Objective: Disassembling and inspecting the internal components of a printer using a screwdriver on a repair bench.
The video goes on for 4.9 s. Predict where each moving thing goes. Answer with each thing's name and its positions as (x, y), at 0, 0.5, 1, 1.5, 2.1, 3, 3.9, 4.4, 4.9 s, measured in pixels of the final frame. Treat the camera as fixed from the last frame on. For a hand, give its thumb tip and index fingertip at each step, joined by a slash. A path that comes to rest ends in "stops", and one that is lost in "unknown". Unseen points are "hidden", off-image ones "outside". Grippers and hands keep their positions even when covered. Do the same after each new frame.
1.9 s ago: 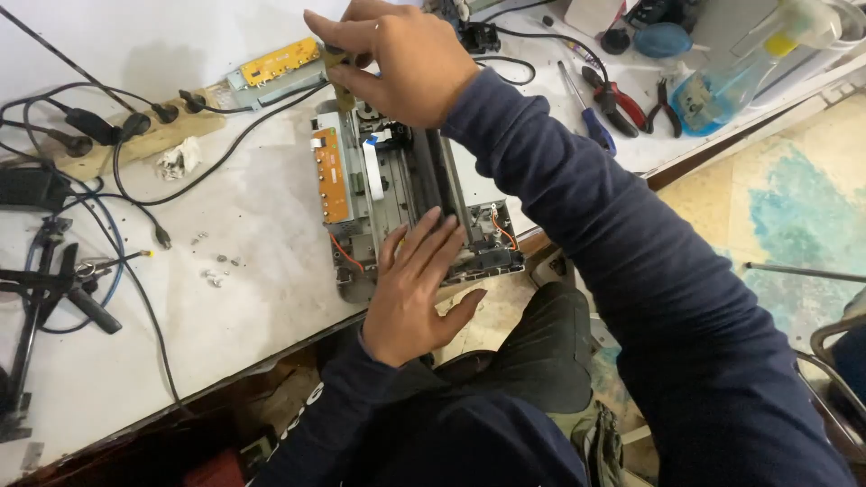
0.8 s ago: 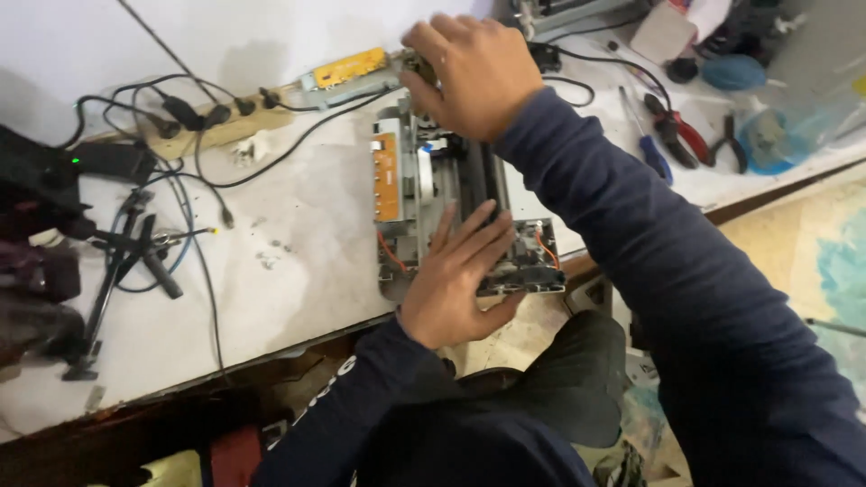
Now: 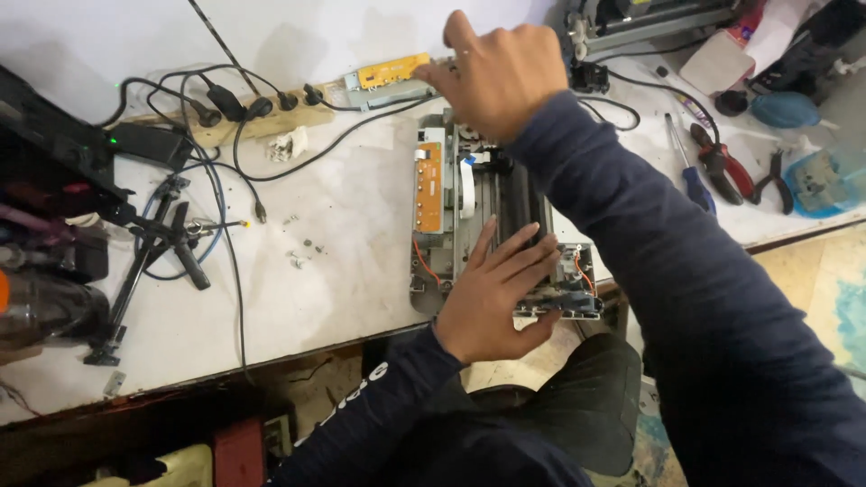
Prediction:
open printer chassis: (503, 210) (500, 208) (502, 206) (500, 210) (507, 202) (520, 201) (531, 206) stops
yellow-handled screwdriver: hidden hidden hidden hidden (772, 237) (651, 305) stops
left hand: (560, 312)/(561, 253) (555, 312)/(560, 252) (555, 311)/(561, 253) (556, 312)/(560, 254) (389, 291)/(384, 266) (593, 301)/(603, 276) (599, 291)/(602, 279) stops
right hand: (415, 67)/(467, 47) (436, 64)/(469, 49) (442, 83)/(461, 39) (450, 87)/(461, 63) (758, 269)/(756, 256) (602, 323)/(610, 325) stops

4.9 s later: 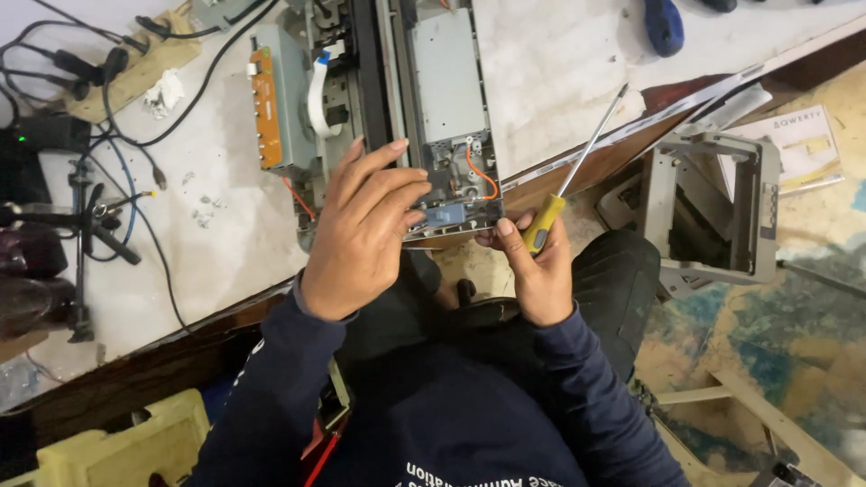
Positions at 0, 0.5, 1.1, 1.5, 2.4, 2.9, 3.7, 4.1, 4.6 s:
open printer chassis: (380, 101) (381, 92) (384, 80) (376, 81) (358, 89) (375, 97) (381, 132) (383, 97) (394, 78)
yellow-handled screwdriver: (566, 187) (557, 190) (561, 191) (561, 184) (502, 141) (536, 121) (519, 232) (459, 230) (569, 239)
left hand: (424, 205)/(430, 184) (424, 197)/(431, 172) (421, 183)/(428, 161) (420, 203)/(420, 154) (353, 259)/(348, 217) (313, 273)/(298, 249) (290, 240)/(292, 235) (237, 142)/(263, 164) (332, 283)/(326, 251)
right hand: (507, 225)/(518, 223) (502, 224)/(516, 223) (502, 229)/(520, 228) (508, 225)/(521, 228) (481, 171)/(484, 167) (492, 157)/(505, 177) (473, 243)/(480, 225) (418, 258)/(437, 267) (517, 269)/(536, 279)

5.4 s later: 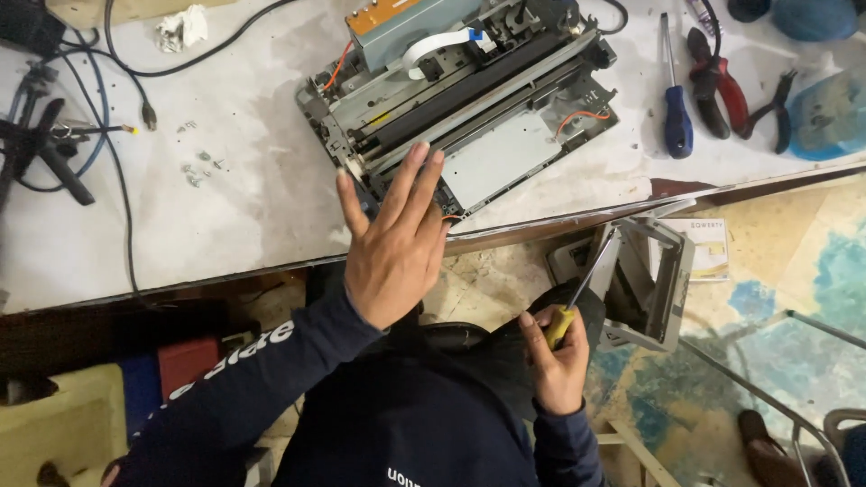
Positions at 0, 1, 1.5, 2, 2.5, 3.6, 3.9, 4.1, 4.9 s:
yellow-handled screwdriver: (575, 300) (595, 309) (595, 293) (598, 316) (656, 252) (534, 268) (414, 297) (390, 314) (424, 321)
small metal screw: hidden hidden hidden hidden hidden hidden (222, 218) (269, 264) (311, 267)
left hand: (446, 219)/(434, 223) (440, 211)/(440, 234) (444, 215)/(448, 225) (434, 252)/(441, 233) (197, 193)/(180, 177) (161, 190)/(166, 189) (210, 221)/(217, 220) (259, 250)/(269, 252) (300, 260)/(309, 264)
right hand: (525, 317)/(542, 327) (548, 319)/(563, 331) (542, 307)/(557, 315) (554, 310)/(574, 319) (617, 306)/(622, 288) (540, 309)/(571, 279) (441, 339)/(473, 322) (424, 345)/(451, 337) (455, 353)/(475, 357)

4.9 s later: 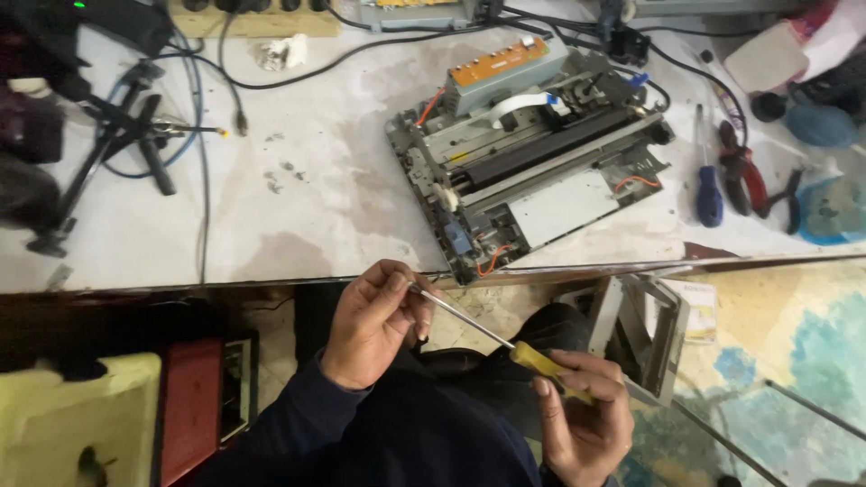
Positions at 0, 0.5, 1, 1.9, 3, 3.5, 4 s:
yellow-handled screwdriver: (514, 348) (525, 342) (676, 317) (586, 247) (554, 250) (584, 232) (562, 234)
small metal screw: (414, 287) (423, 289) (524, 260) hidden hidden hidden hidden
left hand: (405, 279)/(412, 283) (412, 286)/(422, 287) (463, 342)/(467, 317) (506, 326)/(498, 301) (499, 320)/(497, 292) (498, 318)/(495, 291) (477, 304)/(493, 287)
right hand: (544, 380)/(564, 385) (562, 365)/(588, 365) (737, 337)/(779, 332) (584, 243)/(611, 209) (563, 249)/(552, 241) (567, 236)/(601, 201) (558, 236)/(566, 220)

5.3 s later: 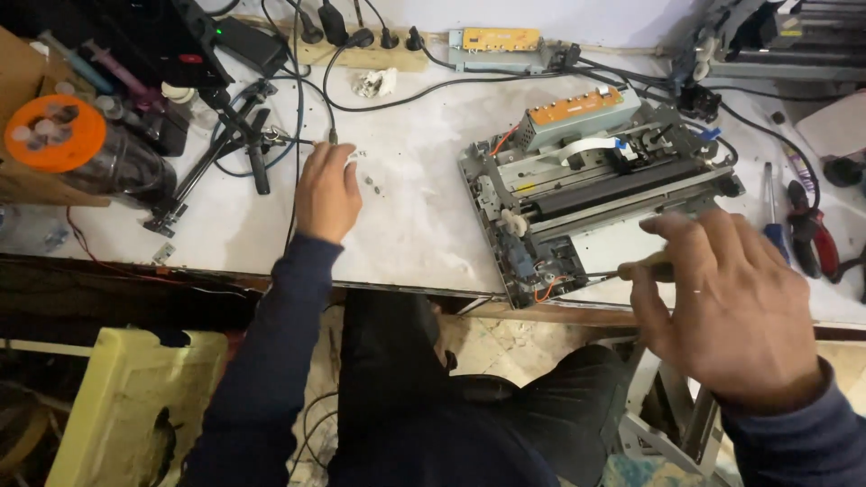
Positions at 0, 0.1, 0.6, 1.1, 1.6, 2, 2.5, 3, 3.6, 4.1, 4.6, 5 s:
yellow-handled screwdriver: (636, 271) (639, 273) (656, 267) (657, 269) (657, 269) (655, 270) (669, 269) (752, 342) (677, 361) (668, 376) (729, 384) outside
small metal screw: hidden hidden hidden (397, 183) (445, 239) (473, 259) (488, 277) (519, 296) (519, 296) (527, 308) (562, 306) (737, 252)
left hand: (347, 168)/(352, 153) (339, 165)/(353, 147) (342, 159)/(353, 160) (389, 185)/(392, 185) (435, 241)/(443, 238) (464, 265)/(473, 257) (484, 281)/(488, 281) (516, 300)/(526, 295) (512, 297)/(526, 291) (518, 312)/(531, 307) (560, 352)/(551, 296) (542, 311)/(490, 248)
right hand: (629, 264)/(664, 227) (619, 258)/(667, 233) (647, 255)/(684, 216) (628, 252)/(679, 239) (637, 256)/(670, 231) (638, 255)/(670, 241) (625, 242)/(680, 239) (787, 367)/(845, 360) (729, 391)/(762, 386) (702, 415)/(751, 414) (758, 428)/(823, 421) outside

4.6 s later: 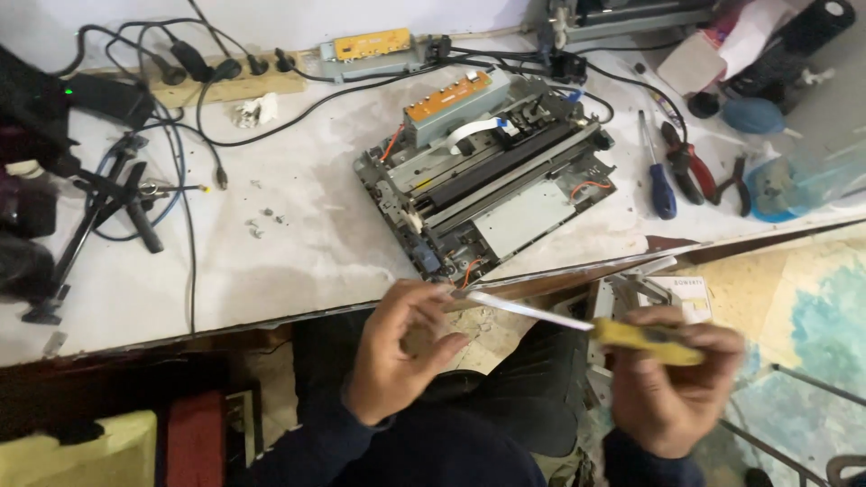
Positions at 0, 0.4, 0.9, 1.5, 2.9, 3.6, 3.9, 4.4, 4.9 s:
open printer chassis: (484, 179) (482, 182) (452, 164) (446, 159) (453, 163) stops
yellow-handled screwdriver: (602, 330) (752, 270) (677, 243) (658, 243) (613, 218) (606, 219) stops
small metal screw: (457, 294) (596, 205) (563, 231) hidden hidden hidden hidden hidden hidden
left hand: (463, 339)/(441, 288) (460, 300)/(384, 254) (352, 240)/(311, 211) (569, 291)/(536, 228) (512, 218)/(509, 224) (514, 227)/(511, 236) (495, 249)/(499, 249) (508, 279)/(509, 242) (511, 283)/(502, 235)
right hand: (642, 362)/(689, 340) (798, 296)/(865, 275) (691, 249)/(780, 208) (689, 254)/(768, 219) (602, 238)/(628, 239) (529, 236)/(534, 232) (526, 239)/(530, 242) (526, 242)/(529, 244) (523, 235)/(536, 237)

